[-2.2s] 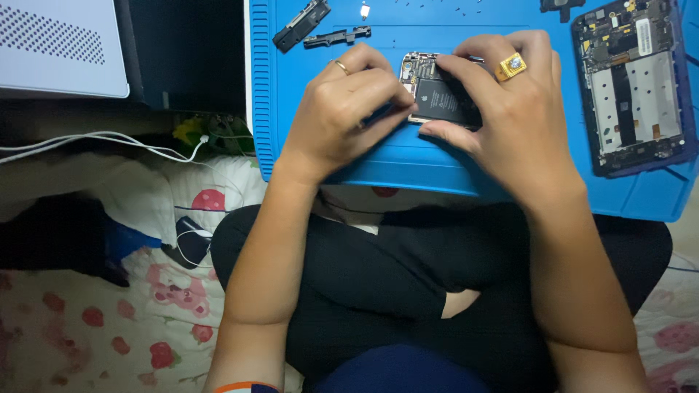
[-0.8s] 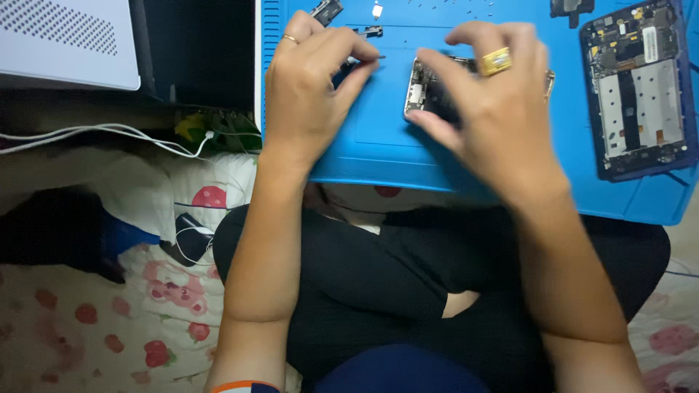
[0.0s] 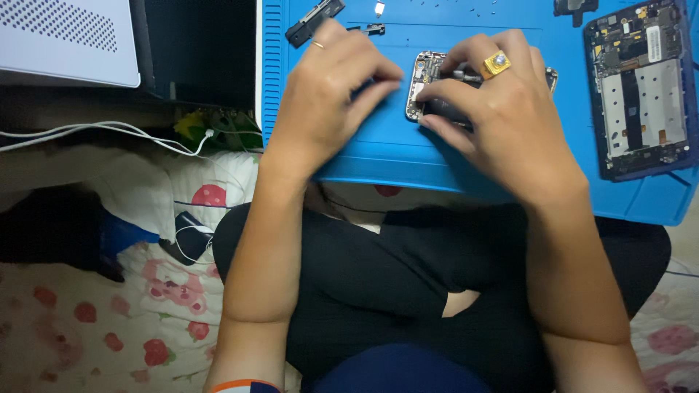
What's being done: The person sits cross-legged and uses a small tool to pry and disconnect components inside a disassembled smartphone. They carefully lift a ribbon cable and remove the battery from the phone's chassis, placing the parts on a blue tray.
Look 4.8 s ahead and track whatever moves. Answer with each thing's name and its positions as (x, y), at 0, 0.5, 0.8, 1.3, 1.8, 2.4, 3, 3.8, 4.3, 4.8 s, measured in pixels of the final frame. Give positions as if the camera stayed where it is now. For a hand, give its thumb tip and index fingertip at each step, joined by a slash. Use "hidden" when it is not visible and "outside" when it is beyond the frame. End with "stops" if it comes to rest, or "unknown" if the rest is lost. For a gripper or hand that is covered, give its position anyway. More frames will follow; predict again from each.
small precision screwdriver: (366, 84) (372, 81) (375, 79) (381, 76) (378, 101) (384, 111) (383, 113) (384, 106) stops
left hand: (400, 82)/(391, 85) (399, 73)/(395, 70) (393, 64)/(390, 67) (403, 80)/(403, 68) (417, 89)/(411, 87) (399, 90)/(421, 91) (415, 94)/(425, 91) (422, 91)/(414, 93) (424, 93)/(416, 95) (417, 91)/(421, 90)
right hand: (425, 119)/(425, 96) (418, 124)/(430, 94) (420, 123)/(431, 91) (444, 127)/(440, 99) (448, 118)/(446, 88) stops

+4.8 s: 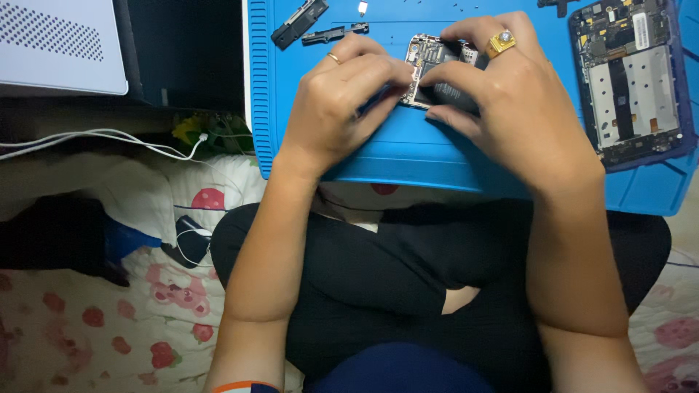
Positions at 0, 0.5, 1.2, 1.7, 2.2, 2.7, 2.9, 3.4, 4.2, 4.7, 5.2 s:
left hand: (402, 88)/(404, 86) (408, 90)/(403, 88) (399, 88)/(397, 85) (401, 86)/(398, 83) (367, 55)/(361, 56) (337, 54)/(329, 54) (358, 59)/(353, 48) (400, 92)/(395, 89) (393, 97)/(406, 98) (400, 104)/(395, 102) (406, 99)/(397, 102)
right hand: (435, 113)/(431, 81) (434, 113)/(432, 81) (411, 101)/(421, 78) (406, 96)/(420, 79) (401, 69)/(413, 73) (389, 36)/(397, 26) (441, 35)/(448, 37) (426, 104)/(419, 81) (423, 103)/(423, 85) (425, 106)/(411, 79) (424, 105)/(422, 83)

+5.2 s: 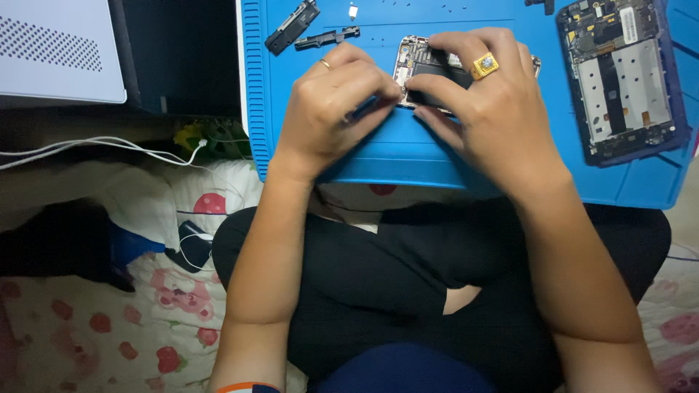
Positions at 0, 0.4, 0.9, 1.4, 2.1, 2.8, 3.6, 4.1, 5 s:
left hand: (398, 99)/(389, 102) (400, 94)/(389, 98) (398, 98)/(391, 96) (394, 92)/(389, 91) (347, 51)/(339, 60) (352, 58)/(349, 53) (403, 92)/(400, 90) (398, 92)/(401, 96) (407, 95)/(400, 99)
right hand: (417, 104)/(413, 83) (416, 104)/(413, 85) (417, 105)/(411, 82) (416, 105)/(413, 84) (385, 40)/(401, 41) (435, 45)/(434, 41) (416, 103)/(416, 79) stops

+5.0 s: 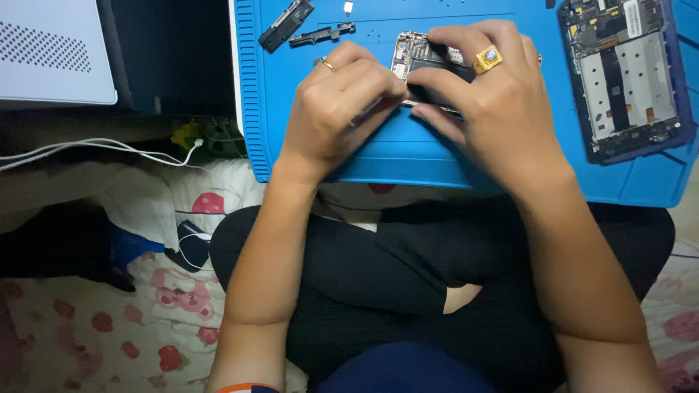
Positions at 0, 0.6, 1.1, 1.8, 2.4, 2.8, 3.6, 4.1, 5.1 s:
small precision screwdriver: (364, 114) (364, 111) (364, 111) (357, 110) (359, 106) (359, 107) (340, 112) (346, 106) (357, 97)
left hand: (402, 94)/(396, 98) (396, 92)/(390, 97) (395, 98)/(392, 97) (400, 94)/(391, 96) (395, 87)/(386, 93) (398, 89)/(389, 93) (394, 92)/(386, 90) (345, 48)/(336, 62) (402, 88)/(390, 88)
right hand: (409, 104)/(415, 79) (409, 104)/(415, 78) (411, 103)/(406, 75) (408, 103)/(412, 75) (407, 101)/(413, 73) (407, 104)/(419, 72) (393, 87)/(403, 83) (380, 56)/(395, 55) (448, 112)/(474, 51)

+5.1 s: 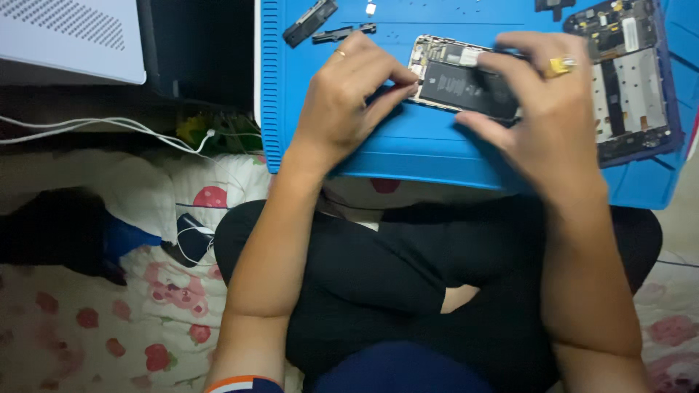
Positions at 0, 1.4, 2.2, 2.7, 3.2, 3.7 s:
opened silver phone chassis: (481, 82) (479, 86) (453, 90) (453, 90) (482, 79) (492, 94)
black phone battery: (470, 91) (465, 86) (306, 80) (303, 73) (300, 53) (300, 53)
small precision screwdriver: (377, 94) hidden (245, 2) (329, 55) (378, 86) (354, 88)
left hand: (420, 88)/(409, 87) (324, 21)/(321, 30) (233, 12)/(234, 18) (274, 16)/(270, 24) (392, 88)/(386, 87) (404, 66)/(397, 66)
right hand: (458, 115)/(487, 58) (446, 103)/(478, 62) (312, 105)/(334, 78) (303, 99)/(329, 74) (454, 125)/(489, 51) (450, 148)/(480, 73)

